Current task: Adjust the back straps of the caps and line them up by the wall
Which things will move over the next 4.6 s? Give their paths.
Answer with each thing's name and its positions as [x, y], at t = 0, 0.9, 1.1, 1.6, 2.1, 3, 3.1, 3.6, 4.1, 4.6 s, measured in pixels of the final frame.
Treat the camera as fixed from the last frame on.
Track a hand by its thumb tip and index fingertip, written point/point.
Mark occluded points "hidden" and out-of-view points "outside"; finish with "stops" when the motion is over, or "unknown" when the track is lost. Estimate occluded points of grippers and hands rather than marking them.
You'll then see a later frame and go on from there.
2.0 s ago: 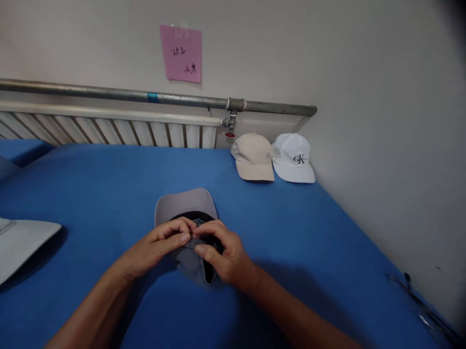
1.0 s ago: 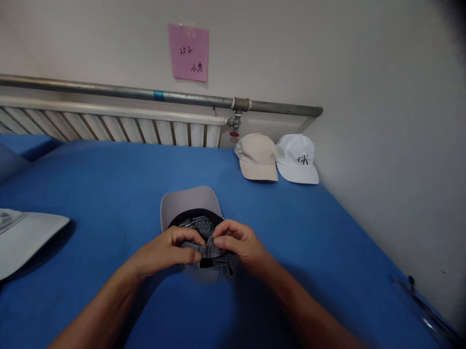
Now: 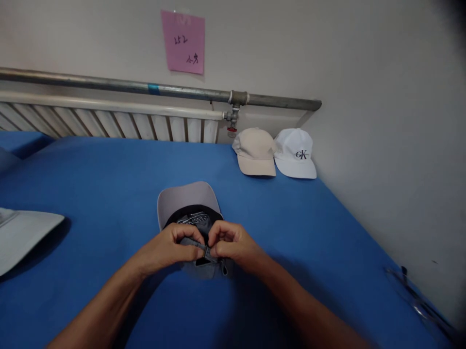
left hand: [203, 252]/[203, 252] [205, 255]/[203, 252] [201, 248]/[200, 250] [201, 244]/[198, 247] [201, 238]/[197, 236] [197, 241]/[192, 247] [194, 241]/[189, 246] [189, 239]/[187, 242] [199, 260]/[199, 261] [204, 261]/[196, 269]
right hand: [210, 252]/[212, 245] [205, 251]/[211, 242] [205, 246]/[211, 240] [201, 253]/[201, 247] [204, 247]/[202, 239] [205, 250]/[202, 243] [204, 250]/[203, 243] [204, 254]/[203, 246] [206, 257]/[202, 246] [222, 250]/[214, 249]

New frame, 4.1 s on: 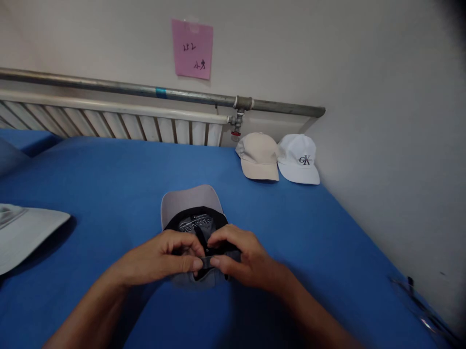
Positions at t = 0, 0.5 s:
right hand: [211, 260]/[207, 249] [227, 253]/[219, 252]

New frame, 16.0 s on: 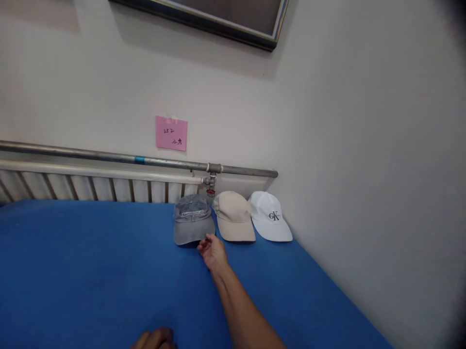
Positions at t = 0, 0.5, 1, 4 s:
right hand: [209, 229]/[204, 230] [209, 238]/[210, 243] [181, 337]/[169, 339] outside

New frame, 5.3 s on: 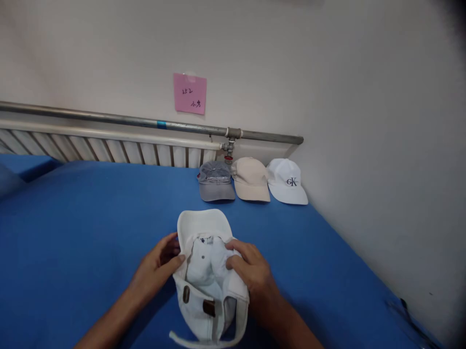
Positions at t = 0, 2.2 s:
pale white cap with metal buckle: [210, 276] [196, 271]
left hand: [185, 250]/[182, 234] outside
right hand: [233, 263]/[230, 270] outside

